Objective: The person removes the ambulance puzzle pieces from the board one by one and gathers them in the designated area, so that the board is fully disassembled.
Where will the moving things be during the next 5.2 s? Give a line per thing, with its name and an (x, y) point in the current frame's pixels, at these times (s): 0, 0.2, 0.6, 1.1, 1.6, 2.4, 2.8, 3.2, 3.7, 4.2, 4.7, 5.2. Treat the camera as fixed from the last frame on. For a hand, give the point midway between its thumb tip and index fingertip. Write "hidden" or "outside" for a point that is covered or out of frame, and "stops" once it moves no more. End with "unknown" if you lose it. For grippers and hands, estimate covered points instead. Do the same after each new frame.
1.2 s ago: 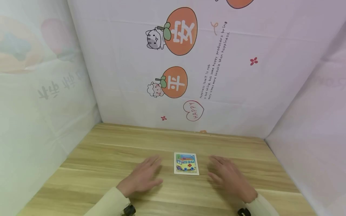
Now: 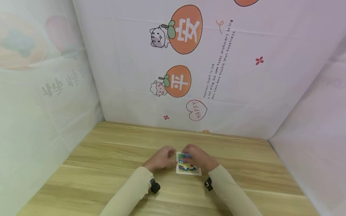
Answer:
green corner puzzle piece: (181, 157) (181, 157) (181, 157) (181, 156) (181, 156) (181, 156) (180, 156) (181, 155) (198, 151) (208, 154) stops
right hand: (186, 158) (185, 159) (185, 159) (185, 158) (186, 157) (187, 157) (187, 156) (187, 153) (204, 148) (214, 151) (213, 152) (210, 153)

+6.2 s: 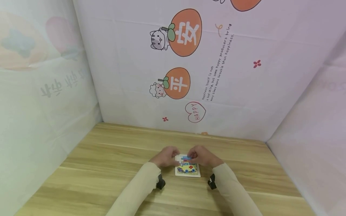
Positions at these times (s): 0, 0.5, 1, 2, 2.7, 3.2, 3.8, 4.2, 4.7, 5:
blue and red edge puzzle piece: (186, 158) (186, 159) (186, 158) (185, 158) (193, 156) (214, 155) (219, 155) (219, 157) stops
right hand: (191, 160) (191, 161) (191, 161) (192, 158) (200, 155) (221, 154) (225, 154) (225, 155) (223, 155) (219, 155)

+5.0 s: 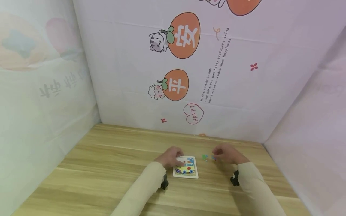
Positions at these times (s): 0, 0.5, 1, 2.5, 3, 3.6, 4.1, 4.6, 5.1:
blue corner puzzle piece: (191, 160) (191, 160) (191, 160) (192, 161) (191, 160) (194, 158) (209, 155) (226, 159) (229, 160)
right hand: (217, 156) (203, 159) (196, 162) (196, 163) (196, 161) (197, 156) (212, 153) (228, 156) (233, 158)

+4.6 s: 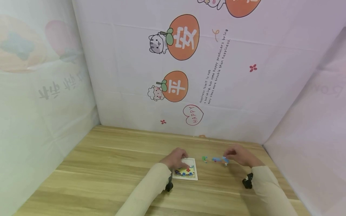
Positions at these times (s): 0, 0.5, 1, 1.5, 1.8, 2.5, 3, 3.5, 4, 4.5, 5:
ambulance windshield puzzle piece: hidden hidden hidden hidden (178, 167) (178, 167) (178, 166) (178, 166) (178, 166) (181, 164) (199, 164)
left hand: (192, 163) (192, 163) (192, 163) (192, 163) (189, 160) (183, 167) stops
right hand: (228, 158) (232, 159) (231, 159) (228, 157) (216, 157) (185, 166) (184, 168) (184, 168) (183, 165) (186, 163) (204, 162)

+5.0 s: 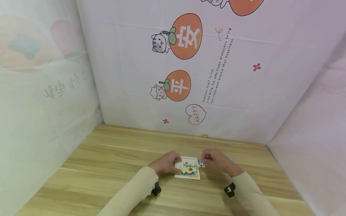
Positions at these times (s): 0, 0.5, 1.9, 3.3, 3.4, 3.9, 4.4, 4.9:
ambulance windshield puzzle piece: (202, 164) (210, 168) hidden hidden hidden hidden hidden (211, 169)
yellow ambulance center puzzle piece: (187, 167) (187, 167) (187, 167) (186, 167) (186, 167) (187, 167) (189, 168) (199, 167)
right hand: (206, 162) (215, 166) (198, 165) (191, 167) (191, 167) (192, 165) (192, 162) (204, 160)

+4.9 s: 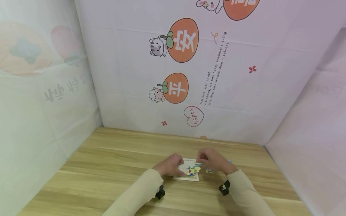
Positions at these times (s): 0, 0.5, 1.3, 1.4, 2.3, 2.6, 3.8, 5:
yellow ambulance center puzzle piece: (197, 167) (217, 168) (221, 171) (221, 170) (220, 172) (220, 172) hidden hidden
right hand: (202, 161) (221, 162) (224, 166) (223, 166) (217, 166) (206, 167) (196, 170) (195, 167)

